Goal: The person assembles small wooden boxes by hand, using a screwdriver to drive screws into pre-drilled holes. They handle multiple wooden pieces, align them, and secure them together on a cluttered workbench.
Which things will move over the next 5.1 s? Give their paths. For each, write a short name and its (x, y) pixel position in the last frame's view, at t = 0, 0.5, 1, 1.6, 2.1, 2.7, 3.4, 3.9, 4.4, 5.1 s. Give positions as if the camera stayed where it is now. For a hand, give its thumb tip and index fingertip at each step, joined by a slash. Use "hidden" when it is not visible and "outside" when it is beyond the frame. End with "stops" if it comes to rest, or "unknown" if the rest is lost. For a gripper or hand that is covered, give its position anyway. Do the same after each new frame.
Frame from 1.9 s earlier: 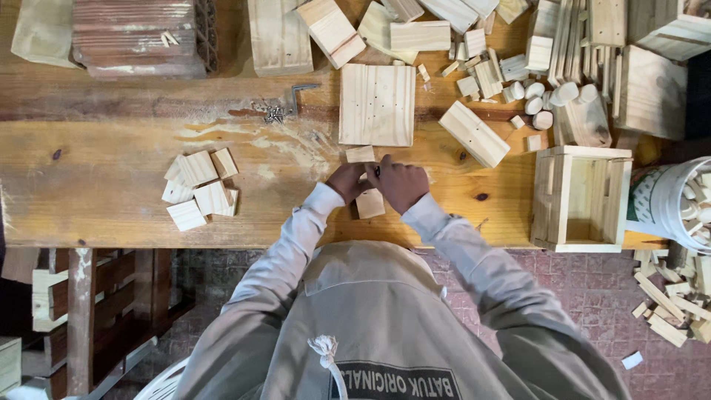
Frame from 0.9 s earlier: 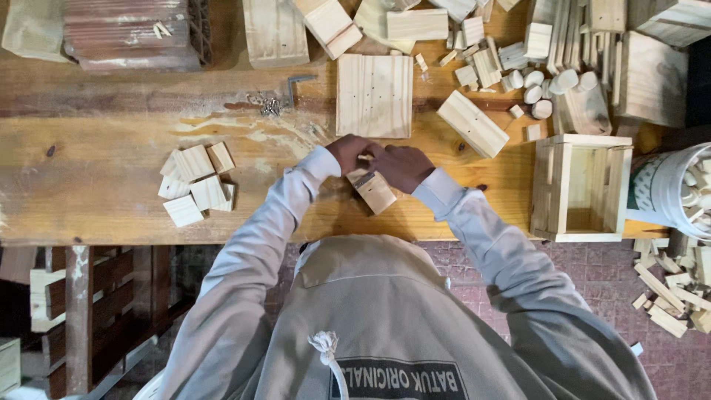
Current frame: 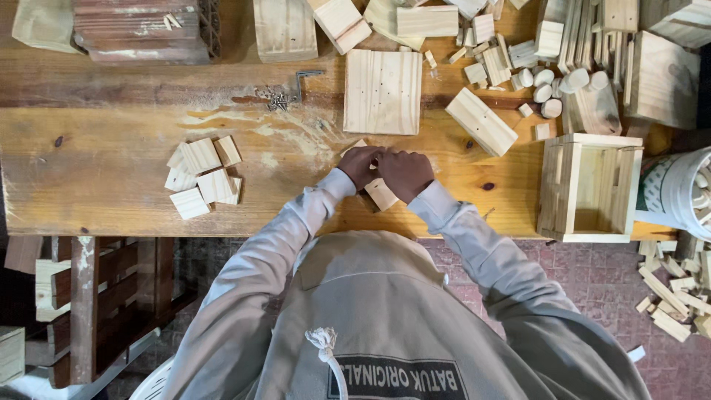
left hand: (382, 170)/(383, 164) (392, 174)/(391, 169) (388, 171)/(384, 166) (380, 174)/(381, 173) (382, 171)/(372, 173) (383, 165)/(377, 167) (387, 167)/(384, 166) (388, 167)/(382, 165) (380, 171)/(378, 169) (378, 169)/(375, 168)

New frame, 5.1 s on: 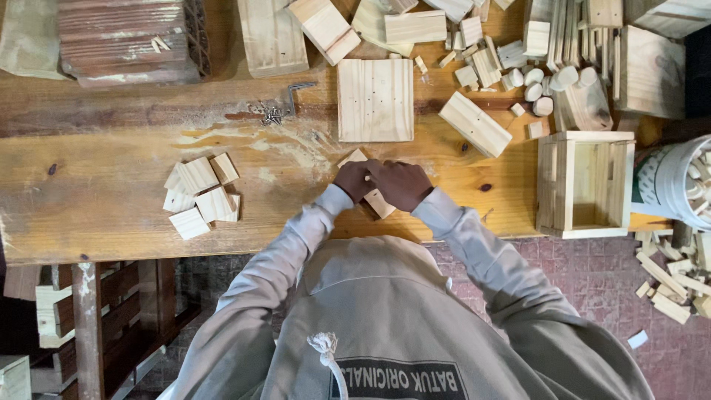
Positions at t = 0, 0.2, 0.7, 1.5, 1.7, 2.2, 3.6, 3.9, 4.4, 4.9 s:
right hand: (375, 177)/(377, 168) (383, 180)/(381, 177) (387, 183)/(382, 173) (390, 181)/(382, 174) (376, 183)/(379, 171) (386, 174)/(385, 158) (390, 182)/(380, 174) (381, 182)/(383, 177) (380, 179)/(378, 171) (376, 184)/(382, 168)

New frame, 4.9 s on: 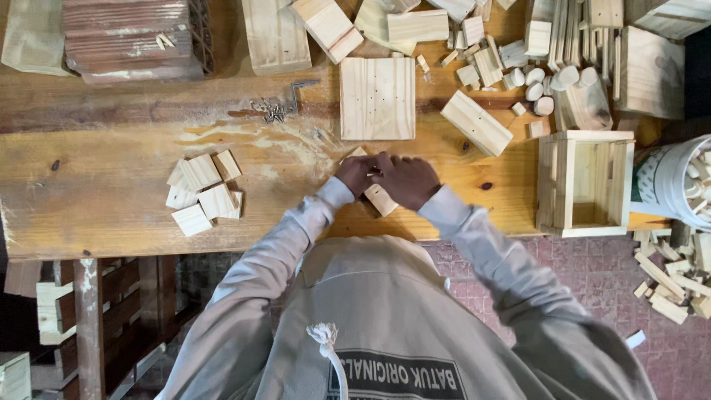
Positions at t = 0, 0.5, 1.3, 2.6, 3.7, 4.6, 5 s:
left hand: (381, 180)/(372, 176) (379, 178)/(380, 174) (382, 173)/(383, 167) (380, 175)/(369, 174) (381, 174)/(380, 169) (384, 178)/(379, 169) (373, 204)/(358, 181)
right hand: (376, 184)/(382, 168) (377, 176)/(372, 168) (379, 178)/(377, 162) (378, 180)/(380, 167) (379, 173)/(388, 157) (377, 170)/(389, 165) (394, 165)/(405, 164)

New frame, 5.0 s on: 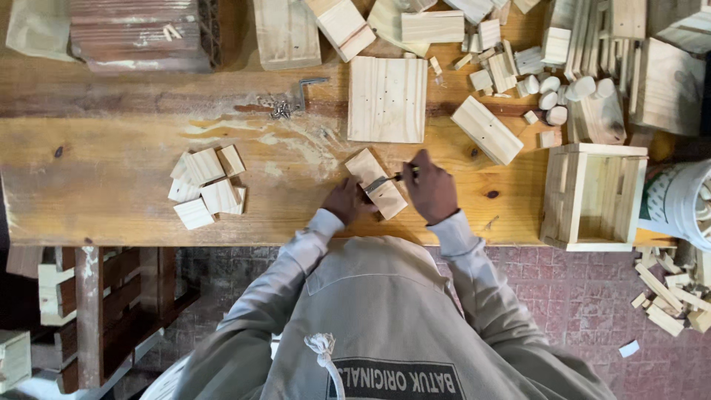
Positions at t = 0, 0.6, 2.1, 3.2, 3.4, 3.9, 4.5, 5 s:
small wooden block with metal bracket: (375, 183) (368, 181) (360, 171) (361, 175) (361, 171) (362, 169) (367, 170) (370, 177)
screwdriver with black and yellow handle: (407, 173) (405, 175) (369, 164) hidden hidden (371, 170) (387, 187) (393, 203)
left hand: (377, 205)/(364, 180) (361, 172)/(360, 171) (369, 163)/(369, 175) (362, 171)/(360, 174) (368, 174)/(366, 173) (382, 179)/(377, 169) (366, 175)/(355, 158) (369, 179)/(358, 166)
right hand: (401, 168)/(413, 168) (409, 165)/(410, 164) (368, 165)/(380, 157) (361, 169)/(362, 165) (377, 178)/(359, 157) (381, 175)/(391, 175) (390, 190)/(405, 193) (396, 211)/(408, 216)

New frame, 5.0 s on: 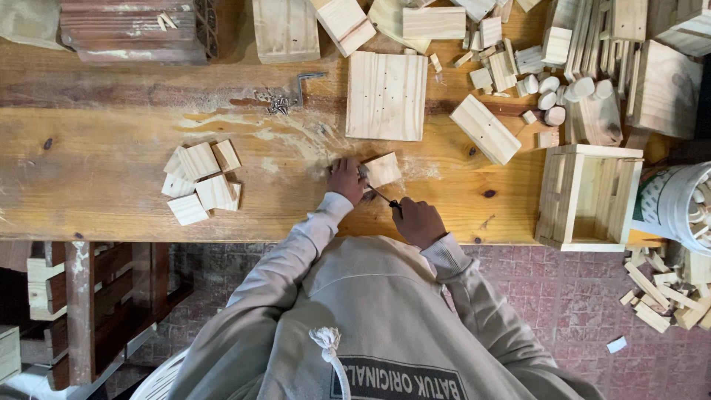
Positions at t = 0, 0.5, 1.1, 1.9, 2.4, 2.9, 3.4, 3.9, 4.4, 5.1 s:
small wooden block with metal bracket: (368, 174) (354, 158) stops
screwdriver with black and yellow handle: (391, 202) (391, 187) (386, 187) (388, 184) (386, 191) (389, 185) (385, 193) (389, 185) stops
left hand: (366, 177)/(356, 164) (349, 166)/(345, 148) stops
right hand: (394, 210)/(405, 215) (395, 182)/(391, 198) (394, 203)/(398, 203) (385, 189)/(389, 197) (387, 193)/(393, 203) (400, 185)/(393, 176) (386, 191)/(390, 202) (396, 182)/(398, 183) (391, 196)/(400, 198) (397, 194)/(402, 188)

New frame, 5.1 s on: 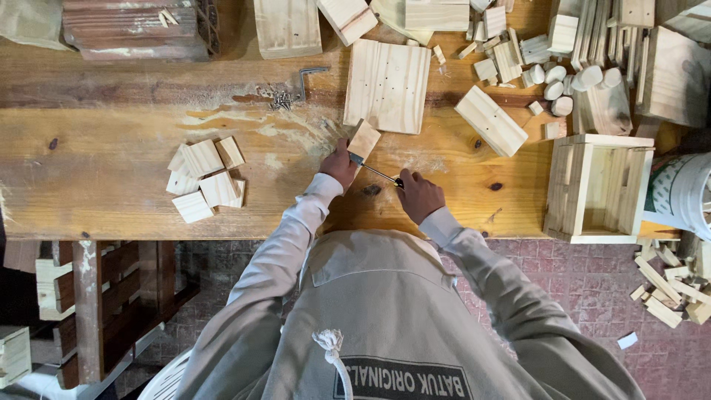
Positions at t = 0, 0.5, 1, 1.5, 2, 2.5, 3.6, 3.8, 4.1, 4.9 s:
small wooden block with metal bracket: (358, 153) (361, 157) (368, 154) (371, 155) (370, 152) (370, 157) (342, 164) (342, 164) (340, 164) (329, 166)
screwdriver with black and yellow handle: (396, 181) (402, 169) (386, 153) (381, 153) (386, 147) (382, 156) (385, 163) (363, 157) (351, 156) (335, 151)
left hand: (351, 160)/(347, 142) (363, 162)/(352, 148) (368, 161)/(361, 150) (369, 159)/(358, 146) (371, 163)/(358, 148) (367, 162)/(357, 152) (347, 168)/(331, 140) (346, 168)/(333, 143) (341, 171)/(328, 146) (332, 163)/(336, 148)
right hand: (400, 188)/(405, 182) (395, 182)/(396, 174) (377, 162)/(382, 171) (382, 162)/(386, 156) (378, 154)/(384, 165) (377, 157)/(386, 162) (382, 165)/(391, 156) (361, 159)/(372, 153) (345, 156)/(356, 153) (325, 152)/(343, 149)

